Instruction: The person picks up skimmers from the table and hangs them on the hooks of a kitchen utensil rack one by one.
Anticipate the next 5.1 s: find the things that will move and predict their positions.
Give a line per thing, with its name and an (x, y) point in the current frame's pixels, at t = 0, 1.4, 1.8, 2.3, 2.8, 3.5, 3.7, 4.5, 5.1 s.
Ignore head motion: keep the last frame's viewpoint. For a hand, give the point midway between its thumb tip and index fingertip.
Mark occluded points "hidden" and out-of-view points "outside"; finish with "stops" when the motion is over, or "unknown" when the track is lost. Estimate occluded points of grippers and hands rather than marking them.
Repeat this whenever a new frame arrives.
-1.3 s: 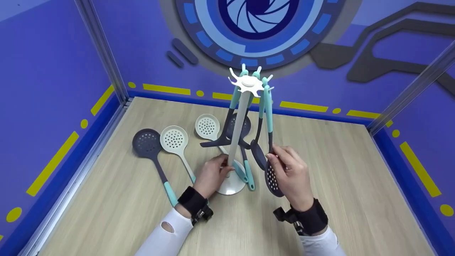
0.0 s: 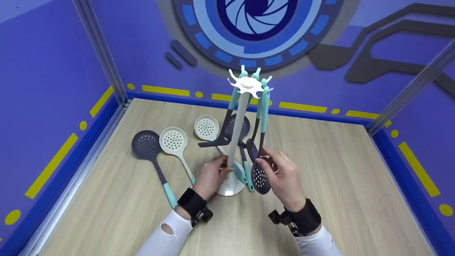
right hand: (262, 156) (260, 158) (259, 158) (259, 158) (262, 157) (269, 151) (272, 147) (267, 139) (259, 133)

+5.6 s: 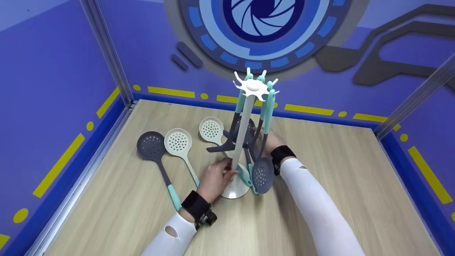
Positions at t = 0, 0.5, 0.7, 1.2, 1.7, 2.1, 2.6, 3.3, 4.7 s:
dark gray skimmer with teal handle: (247, 156) (247, 155) (248, 155) (252, 155) (262, 153) (272, 156) (278, 159) (280, 160) (282, 163)

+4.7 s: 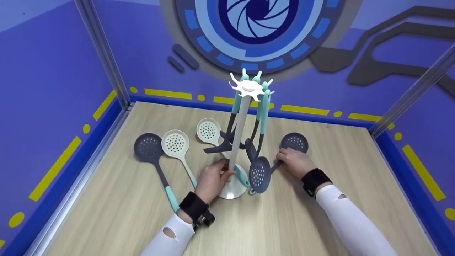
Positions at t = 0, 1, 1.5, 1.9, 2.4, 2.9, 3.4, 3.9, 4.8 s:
dark gray skimmer with teal handle: (279, 163) (292, 160) (300, 157) (299, 150) (302, 143) (307, 132) (295, 134) (289, 137) (286, 138)
right hand: (281, 163) (295, 161) (303, 157) (302, 152) (301, 146) (305, 143) (294, 149) (287, 152) (286, 153)

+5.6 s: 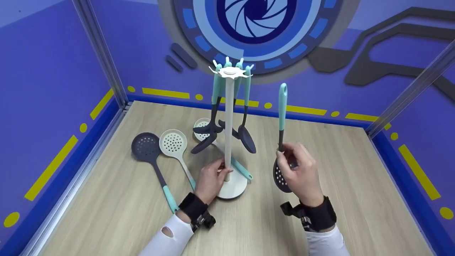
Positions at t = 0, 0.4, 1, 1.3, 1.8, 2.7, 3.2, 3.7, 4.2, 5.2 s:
dark gray skimmer with teal handle: (245, 114) (248, 117) (231, 119) (237, 124) hidden hidden hidden hidden hidden hidden
dark gray skimmer with teal handle: (281, 137) (282, 136) (283, 135) (281, 135) (278, 137) (274, 138) (270, 139) (265, 139) (261, 139) (257, 139)
white utensil rack with hooks: (229, 124) (231, 125) (238, 130) stops
right hand: (281, 153) (282, 152) (282, 151) (281, 151) (279, 153) (275, 154) (271, 153) (265, 155) (261, 157) (256, 157)

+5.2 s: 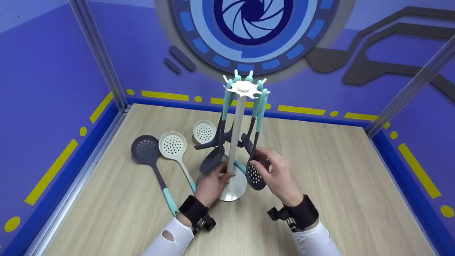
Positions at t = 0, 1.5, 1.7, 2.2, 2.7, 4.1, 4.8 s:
left hand: (235, 172) (235, 172) (235, 172) (235, 172) (235, 172) (216, 177) (198, 147)

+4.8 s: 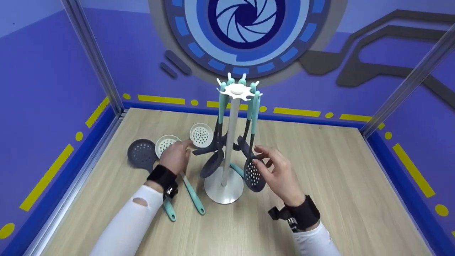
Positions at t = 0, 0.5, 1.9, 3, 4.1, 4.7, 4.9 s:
white skimmer with teal handle: (223, 158) (224, 158) (196, 121) (177, 127) (138, 152) (138, 153) (144, 155)
left hand: (194, 150) (192, 143) (178, 133) (150, 141) (102, 166) (97, 168) (102, 170)

